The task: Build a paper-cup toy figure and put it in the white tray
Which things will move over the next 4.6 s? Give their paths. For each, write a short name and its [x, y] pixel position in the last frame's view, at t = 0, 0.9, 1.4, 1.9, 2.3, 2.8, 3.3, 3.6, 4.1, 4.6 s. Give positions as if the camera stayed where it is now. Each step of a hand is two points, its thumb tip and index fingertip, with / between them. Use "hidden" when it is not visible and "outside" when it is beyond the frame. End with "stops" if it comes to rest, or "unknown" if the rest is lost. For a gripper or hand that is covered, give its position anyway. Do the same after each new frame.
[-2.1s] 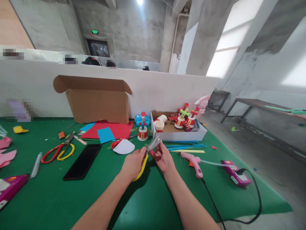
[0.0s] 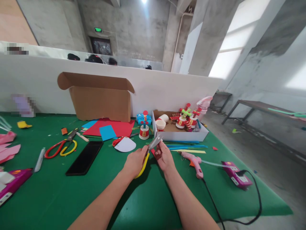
scissors with red and yellow handles: [149, 151] [149, 150] [149, 150] [149, 150] [149, 150] [149, 150] [149, 149] [149, 149] [142, 145] [137, 142]
left hand: [145, 156]/[147, 151] [145, 155]/[147, 151] [145, 155]/[148, 151] [145, 156]/[148, 152] [144, 156]/[148, 152] [144, 156]/[147, 151] [144, 155]/[147, 151] [144, 155]/[147, 151] [140, 149]/[141, 147] [141, 145]/[140, 140]
right hand: [159, 140]/[158, 141] [159, 140]/[158, 141] [160, 140]/[158, 142] [161, 138]/[159, 140] [161, 139]/[160, 140] [161, 139]/[160, 139] [161, 139]/[160, 140] [161, 139]/[160, 140] [166, 137]/[164, 139] [159, 139]/[158, 142]

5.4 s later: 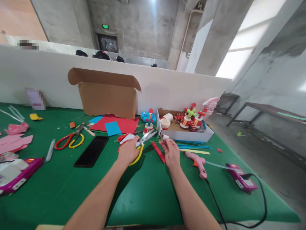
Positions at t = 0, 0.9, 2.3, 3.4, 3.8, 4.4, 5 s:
scissors with red and yellow handles: [139, 143] [122, 158] stops
small white paper roll: [165, 137] [156, 141] [152, 143] stops
left hand: [140, 146]/[139, 141] [139, 146]/[140, 146] [151, 147]/[150, 145] [149, 147]/[148, 146] [151, 147]/[149, 145] stops
right hand: [166, 137]/[165, 139] [157, 142]/[155, 143] [151, 146]/[152, 144] [152, 145]/[152, 147] [153, 145]/[153, 148] [150, 147]/[151, 144] [150, 146]/[152, 144]

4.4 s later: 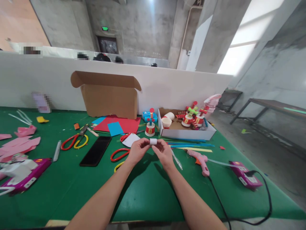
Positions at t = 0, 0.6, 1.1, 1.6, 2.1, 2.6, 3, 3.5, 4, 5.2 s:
pink hot glue gun: [201, 159] [201, 159] [201, 159] [201, 159] [190, 150] [177, 152] [172, 153] [170, 153] [170, 154] [174, 152]
right hand: [152, 146]/[153, 143] [152, 145]/[154, 143] [155, 143]/[157, 141] [202, 166]/[205, 168] [190, 160]/[191, 155] [176, 157]/[173, 158] [171, 158]/[170, 162] [168, 158]/[166, 153] [170, 158]/[166, 152] [174, 157]/[171, 157]

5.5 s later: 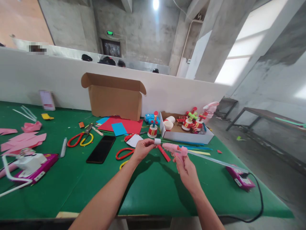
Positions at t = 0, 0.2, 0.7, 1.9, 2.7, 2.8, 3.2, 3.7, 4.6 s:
pink hot glue gun: [178, 151] [178, 151] [178, 152] [199, 161] stops
right hand: [177, 157]/[173, 159] [177, 157]/[173, 158] [177, 157]/[174, 150] [196, 163]/[197, 167] [155, 143]/[156, 142] stops

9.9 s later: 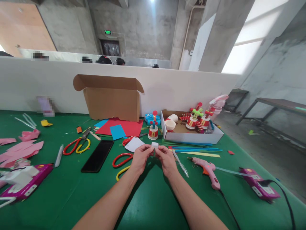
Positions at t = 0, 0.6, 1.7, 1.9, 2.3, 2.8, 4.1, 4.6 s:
small white paper roll: [155, 145] [150, 141] [158, 147] [157, 147] [158, 146] [156, 146] [156, 149] [156, 149]
left hand: [155, 147]/[153, 147] [150, 143]/[149, 143] [150, 144]/[150, 142] [149, 144]/[149, 142] [151, 144]/[150, 142] [154, 146]/[153, 145] [155, 151]/[154, 154] [156, 151]/[155, 154]
right hand: [154, 148]/[156, 148] [160, 144]/[160, 143] [159, 146]/[156, 141] [159, 147]/[157, 142] [158, 148]/[159, 142] [155, 148]/[158, 144] [157, 148]/[161, 151] [156, 148]/[160, 150]

